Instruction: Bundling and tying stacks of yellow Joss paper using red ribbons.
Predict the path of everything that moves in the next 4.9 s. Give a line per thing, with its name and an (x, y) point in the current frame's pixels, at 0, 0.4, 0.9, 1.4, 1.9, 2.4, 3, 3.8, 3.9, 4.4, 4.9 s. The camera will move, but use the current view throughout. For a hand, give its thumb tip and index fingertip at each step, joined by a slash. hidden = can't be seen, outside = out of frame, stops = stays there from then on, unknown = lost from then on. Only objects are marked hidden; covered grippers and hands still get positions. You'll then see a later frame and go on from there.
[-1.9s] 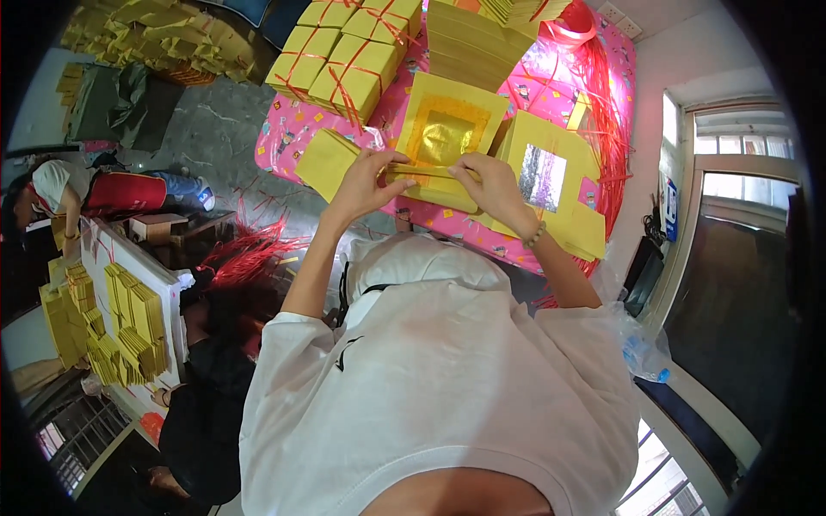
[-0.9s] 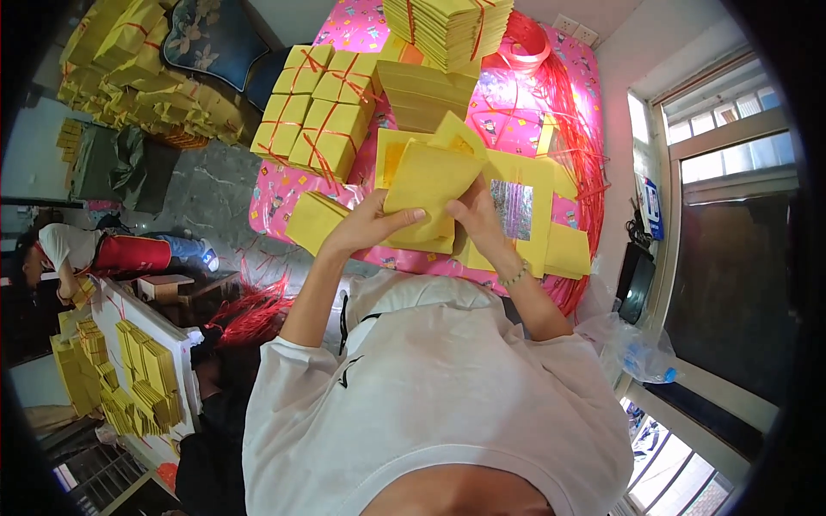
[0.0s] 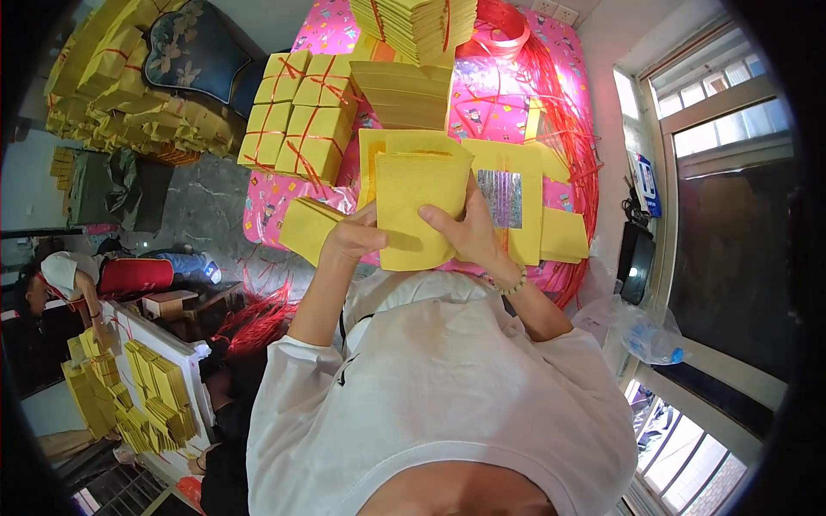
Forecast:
small bunch of yellow joss paper sheets: (421, 206) (414, 204) (427, 195) (438, 191) (450, 180) (421, 158) (418, 155) (493, 176) (497, 178) (496, 179) (497, 198)
left hand: (380, 239)/(418, 189) (357, 217)/(414, 181) (439, 203)/(432, 204) (429, 192)/(421, 167) (439, 182)/(438, 162) (400, 154)/(407, 144) (405, 158)/(405, 142) (473, 181)/(473, 158) (479, 183)/(479, 159) (479, 183)/(479, 158) (482, 192)/(482, 158)
right hand: (423, 211)/(437, 163) (417, 226)/(442, 168) (429, 216)/(444, 169) (436, 199)/(445, 169) (454, 175)/(455, 153) (467, 201)/(472, 152) (470, 206)/(479, 155) (501, 191)/(510, 167) (504, 192)/(513, 170) (510, 185)/(514, 167) (525, 167)/(530, 147)

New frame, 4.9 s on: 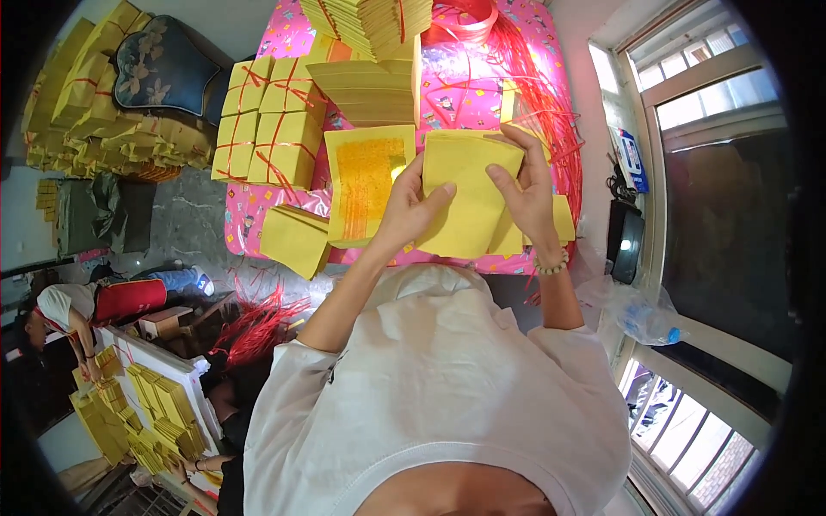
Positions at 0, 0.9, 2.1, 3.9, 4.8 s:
small bunch of yellow joss paper sheets: (470, 191) (457, 181) (458, 175) (422, 168) (413, 153)
left hand: (454, 186)/(451, 150) (448, 165)/(445, 140) (445, 162)/(441, 135) (407, 155)/(407, 134) (396, 147)/(388, 125)
right hand: (497, 157)/(501, 134) (487, 147)/(482, 135) (478, 165)/(471, 151) (449, 177)/(443, 183) (456, 190)/(448, 189)

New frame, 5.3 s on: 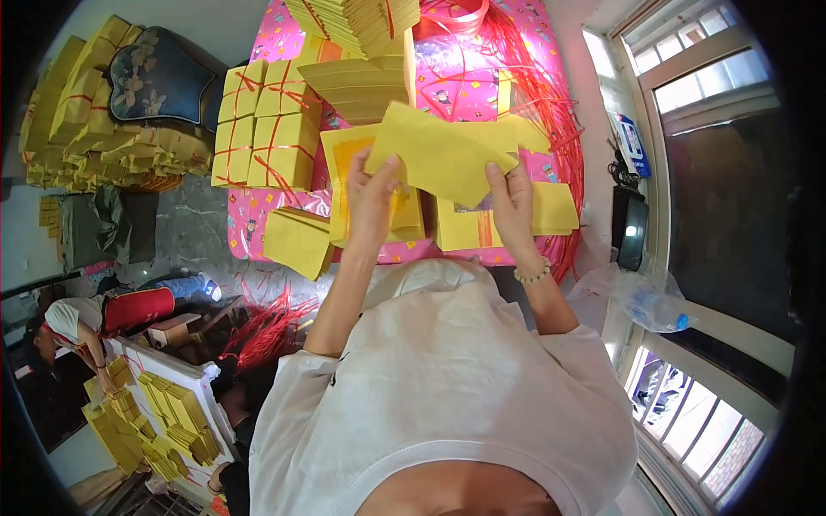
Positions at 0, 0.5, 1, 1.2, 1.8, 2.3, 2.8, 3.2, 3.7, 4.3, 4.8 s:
small bunch of yellow joss paper sheets: (441, 155) (451, 174) (455, 170) (453, 168) (431, 197) (404, 213) (373, 235) (322, 252) (287, 274) (301, 248) (304, 245)
left hand: (393, 159)/(379, 142) (419, 155)/(402, 126) (418, 153)/(388, 120) (414, 150)/(385, 117) (413, 164)/(417, 154) (378, 163)/(390, 172) (339, 180)/(354, 194) (277, 222)/(291, 224) (283, 284)/(273, 273) (294, 257)/(286, 251) (298, 254)/(288, 250)
right hand: (490, 161)/(481, 158) (489, 164)/(493, 147) (495, 164)/(505, 147) (494, 161)/(502, 148) (453, 159)/(454, 147) (416, 175)/(424, 180) (369, 191)/(380, 191) (349, 217)/(362, 216) (311, 272)/(311, 265) (328, 252)/(327, 253) (331, 254)/(340, 248)

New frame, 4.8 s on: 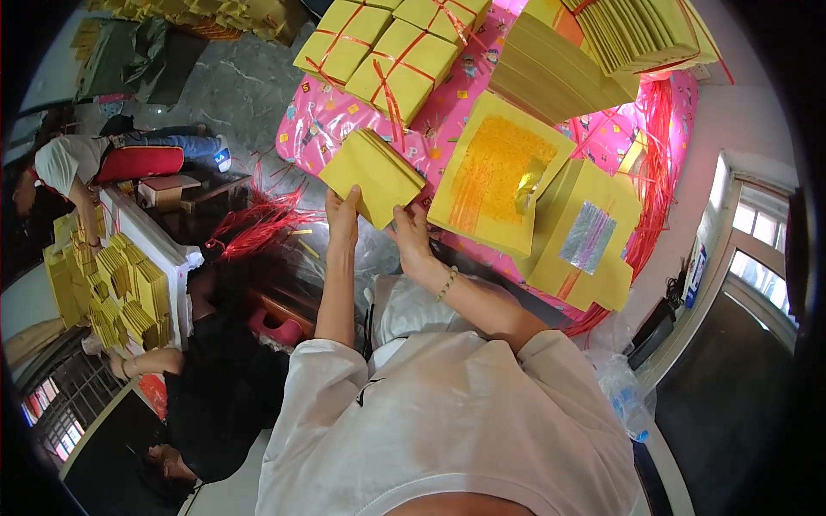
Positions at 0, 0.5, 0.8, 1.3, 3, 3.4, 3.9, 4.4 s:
left hand: (355, 185)/(344, 173) (358, 184)/(348, 176) (356, 188)/(337, 183) (360, 184)/(336, 181) (378, 131)/(359, 127) (375, 133)/(343, 118) (401, 162)/(376, 134) (393, 164)/(369, 136)
right hand: (397, 208)/(405, 202) (387, 214)/(413, 193) (391, 205)/(428, 183) (395, 203)/(426, 181) (394, 195)/(423, 186) (395, 193)/(417, 193) (387, 222)/(399, 209) (491, 252)/(497, 241)

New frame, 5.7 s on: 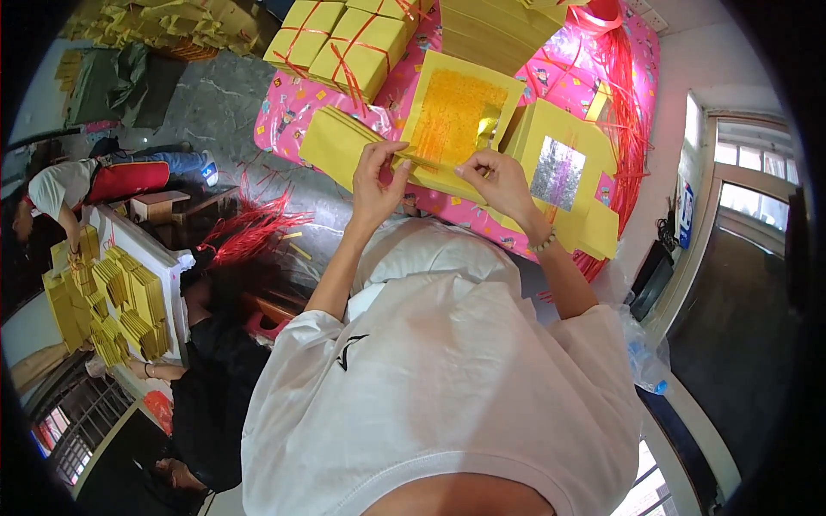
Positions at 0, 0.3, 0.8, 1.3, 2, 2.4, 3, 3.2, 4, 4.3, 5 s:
small bunch of yellow joss paper sheets: (457, 123) (458, 118) (474, 125) (488, 96) (485, 91) (484, 83) (510, 113) (509, 116) (527, 135) (533, 140) (509, 123)
left hand: (408, 163)/(402, 147) (425, 163)/(420, 133) (432, 150)/(431, 139) (453, 127)/(451, 109) (450, 105)/(452, 97) (446, 101)/(444, 92) (479, 145)/(471, 124) (462, 134)/(433, 100) (520, 130)/(511, 95) (521, 136)/(513, 106) (494, 91)/(501, 85)
right hand: (460, 171)/(468, 175) (465, 163)/(473, 162) (503, 159)/(507, 131) (529, 128)/(522, 113) (530, 140)/(516, 124) (529, 132)/(525, 120) (527, 130)/(523, 112) (515, 147)/(525, 118) (536, 149)/(548, 119) (546, 150)/(555, 125) (538, 108)/(524, 96)

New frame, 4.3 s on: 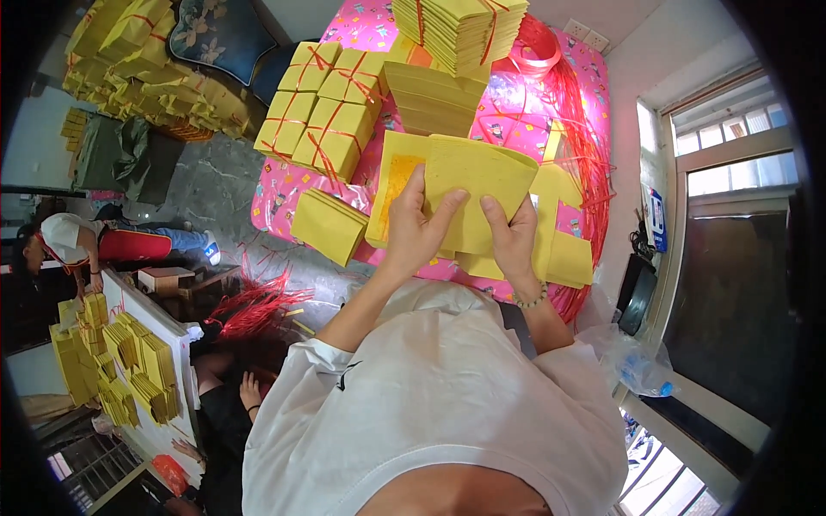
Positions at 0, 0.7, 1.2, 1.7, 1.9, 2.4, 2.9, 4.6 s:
small bunch of yellow joss paper sheets: (475, 192) (458, 183) (451, 181) (453, 198) (444, 202) (438, 210) (433, 210) (318, 243)
left hand: (460, 192)/(451, 168) (438, 157)/(445, 151) (433, 158)/(439, 153) (435, 184)/(431, 158) (429, 188)/(422, 162) (424, 193)/(421, 170) (419, 197)/(414, 173) (304, 248)/(303, 239)
right hand: (486, 199)/(491, 175) (477, 164)/(466, 155) (469, 163)/(459, 157) (479, 165)/(470, 154) (483, 161)/(473, 158) (468, 189)/(457, 192) (462, 209)/(453, 212) (338, 237)/(350, 229)

